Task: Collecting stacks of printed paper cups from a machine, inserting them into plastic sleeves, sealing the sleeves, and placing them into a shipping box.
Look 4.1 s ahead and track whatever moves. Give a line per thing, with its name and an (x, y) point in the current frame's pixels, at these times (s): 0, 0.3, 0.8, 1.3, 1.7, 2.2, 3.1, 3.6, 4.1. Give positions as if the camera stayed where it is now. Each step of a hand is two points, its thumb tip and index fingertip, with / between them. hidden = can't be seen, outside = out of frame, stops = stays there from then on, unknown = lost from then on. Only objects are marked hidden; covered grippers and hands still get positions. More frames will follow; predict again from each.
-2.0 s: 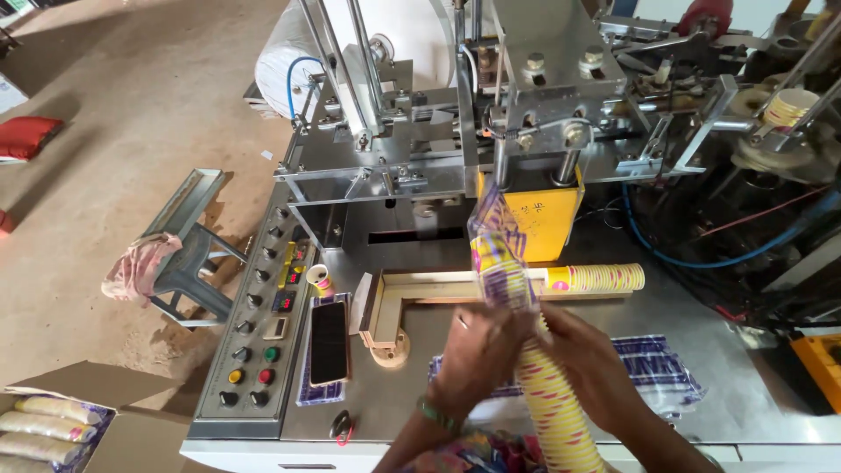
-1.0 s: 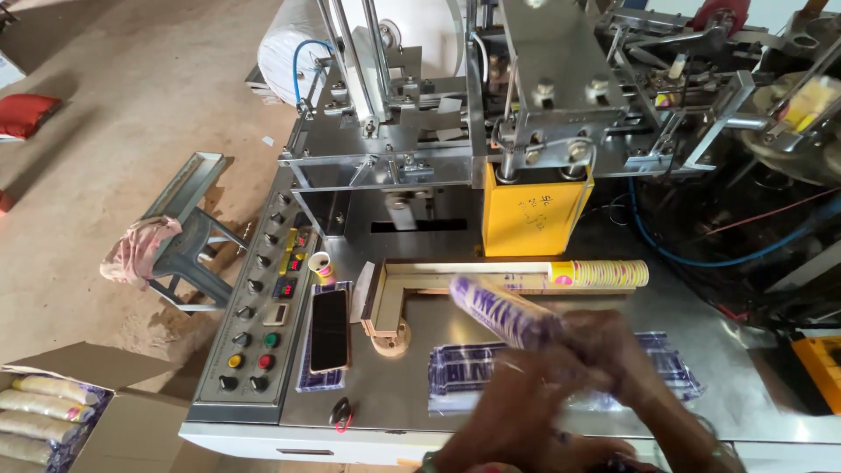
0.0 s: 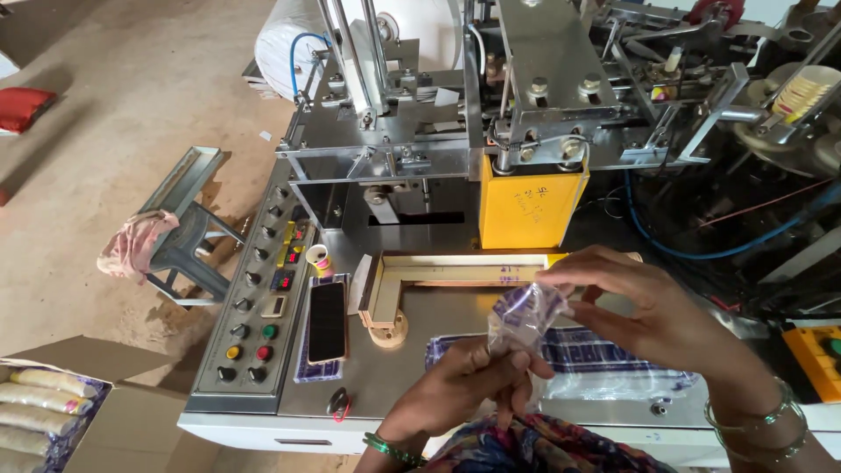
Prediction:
long stack of printed paper cups: (516, 365) (516, 364) (518, 352) (490, 382) (553, 375) (528, 379) (512, 380) (518, 372) (519, 369)
clear plastic sleeve with purple print: (523, 322) (523, 331) (531, 317) (514, 345) (547, 364) (528, 371) (515, 364) (519, 359) (528, 356)
left hand: (520, 354)/(541, 374) (523, 349)/(530, 392) (527, 336)/(532, 377) (502, 328)/(521, 324) (544, 368)/(542, 341) (522, 354)/(526, 324) (499, 329)/(512, 353) (481, 319)/(489, 323) (518, 400)/(505, 351)
right hand: (571, 317)/(539, 275) (550, 330)/(536, 269) (571, 278)/(568, 258) (556, 411)/(531, 378) (540, 318)/(532, 317) (533, 323)/(517, 324) (530, 351)/(536, 332) (551, 338)/(559, 355) (581, 311)/(586, 327)

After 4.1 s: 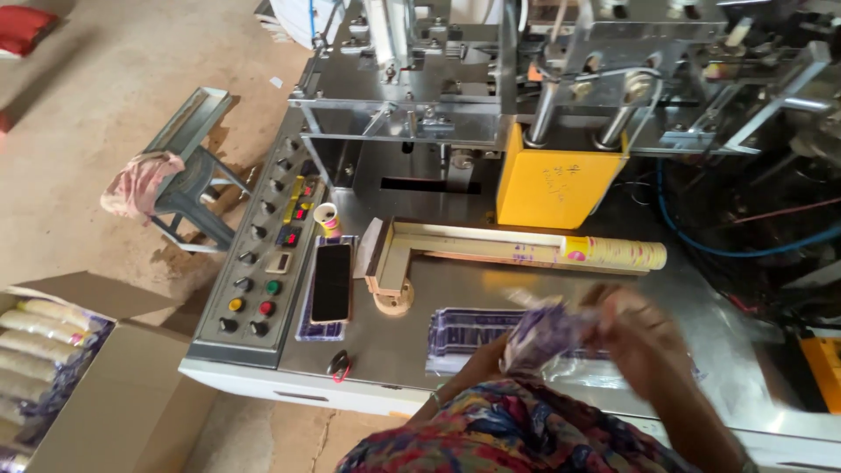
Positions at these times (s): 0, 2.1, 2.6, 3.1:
right hand: (607, 301)/(610, 318) (840, 104)/outside outside (834, 73)/outside

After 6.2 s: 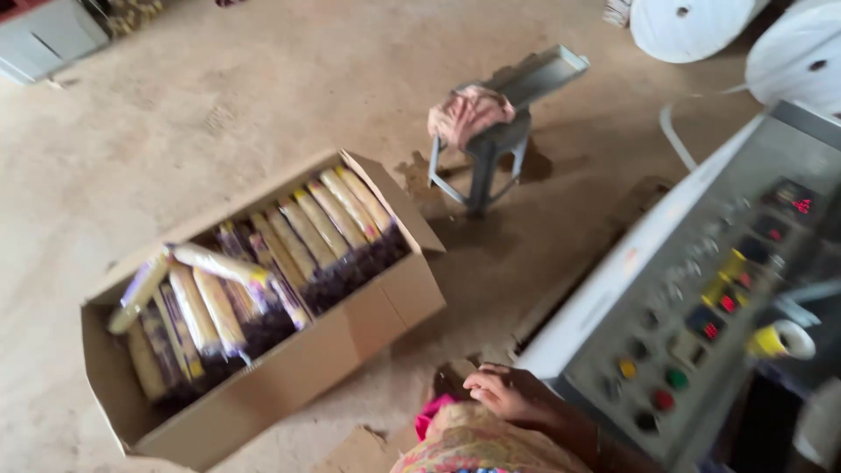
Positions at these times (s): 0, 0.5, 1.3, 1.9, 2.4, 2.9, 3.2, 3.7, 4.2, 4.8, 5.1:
pink cloth: (468, 114) (468, 114) (468, 138) (467, 117) (456, 109) (457, 97) (458, 114) (499, 116) stops
stack of paper cup blanks: hidden hidden hidden hidden (479, 141) (480, 136) (474, 129) (501, 113) (492, 131) (495, 191) (534, 304)
right hand: (475, 392)/(472, 386) (480, 266)/(478, 264) (510, 145)/(512, 138) (500, 133)/(491, 123) (477, 140)/(479, 135) (478, 143)/(485, 122) (471, 140)/(487, 116) (496, 131)/(516, 102) (506, 143)/(496, 133) (548, 183)/(540, 191) (591, 302)/(585, 271)

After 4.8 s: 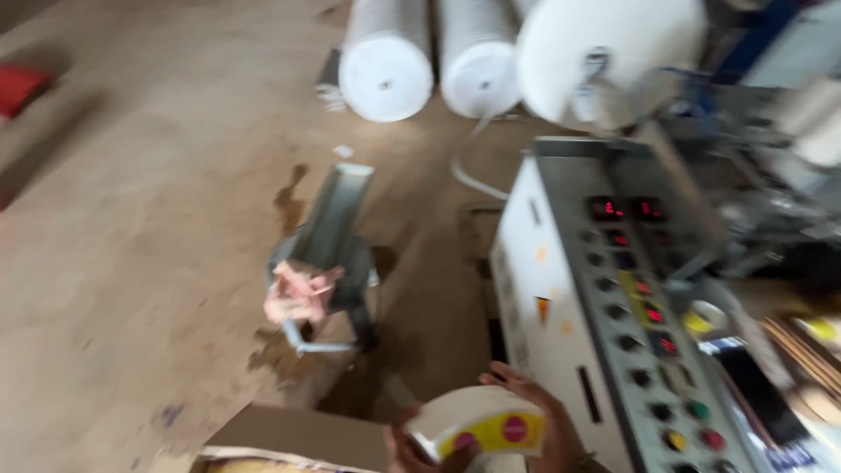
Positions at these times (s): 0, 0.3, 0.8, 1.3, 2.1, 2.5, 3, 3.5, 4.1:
stack of paper cup blanks: (476, 424) outside outside outside outside outside outside outside outside
right hand: (519, 381)/(498, 371) outside outside outside outside outside outside outside outside

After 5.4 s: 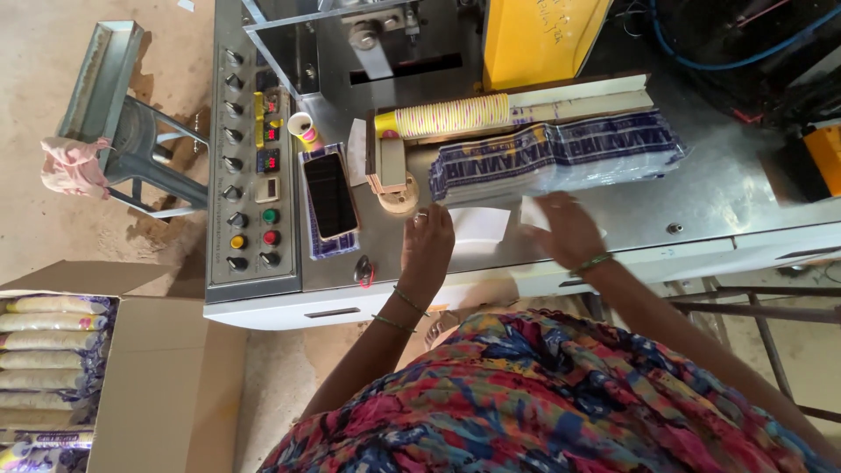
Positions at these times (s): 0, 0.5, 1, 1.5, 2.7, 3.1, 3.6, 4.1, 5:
small bunch of paper cup blanks: (545, 215) (564, 219) (564, 219) (549, 215) (554, 218) (566, 219) (566, 219) (566, 219) (559, 213)
left hand: (437, 232)/(437, 215) (477, 290)/(471, 258) (494, 287)/(489, 261) (440, 229)/(439, 208) (442, 231)/(442, 204) (442, 235)/(438, 205) (447, 234)/(446, 204) (485, 290)/(470, 259) (441, 231)/(441, 205)
right hand: (530, 236)/(535, 200) (517, 284)/(510, 247) (541, 286)/(533, 268) (540, 236)/(547, 196) (572, 245)/(582, 216) (490, 251)/(490, 205) (493, 242)/(487, 203) (519, 289)/(510, 252) (529, 235)/(536, 197)

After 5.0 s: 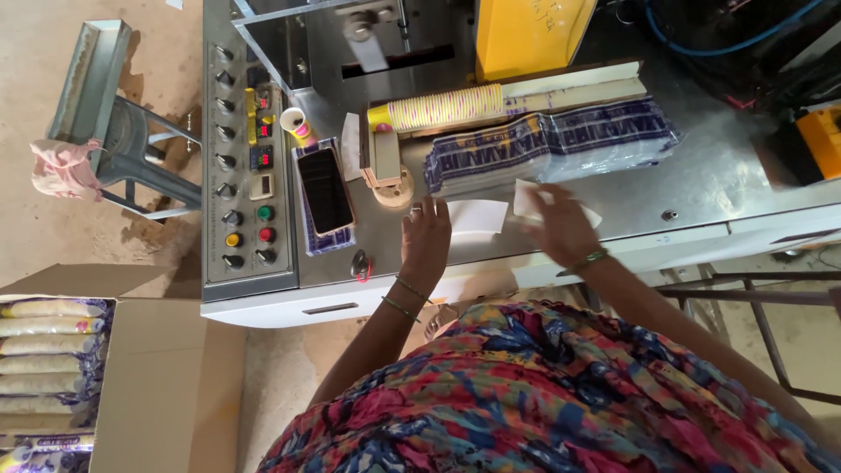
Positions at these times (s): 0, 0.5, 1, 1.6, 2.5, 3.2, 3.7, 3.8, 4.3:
left hand: (435, 227)/(435, 201) (469, 275)/(464, 258) (459, 242)/(470, 208) (444, 246)/(442, 215) (451, 228)/(451, 201) (443, 247)/(436, 217) (467, 268)/(464, 263) (473, 270)/(469, 270) (433, 227)/(430, 208)
right hand: (523, 229)/(528, 190) (512, 277)/(503, 240) (531, 253)/(531, 228) (505, 253)/(506, 203) (554, 240)/(556, 210) (487, 248)/(476, 208) (509, 274)/(500, 246) (514, 265)/(508, 255) (558, 229)/(568, 195)

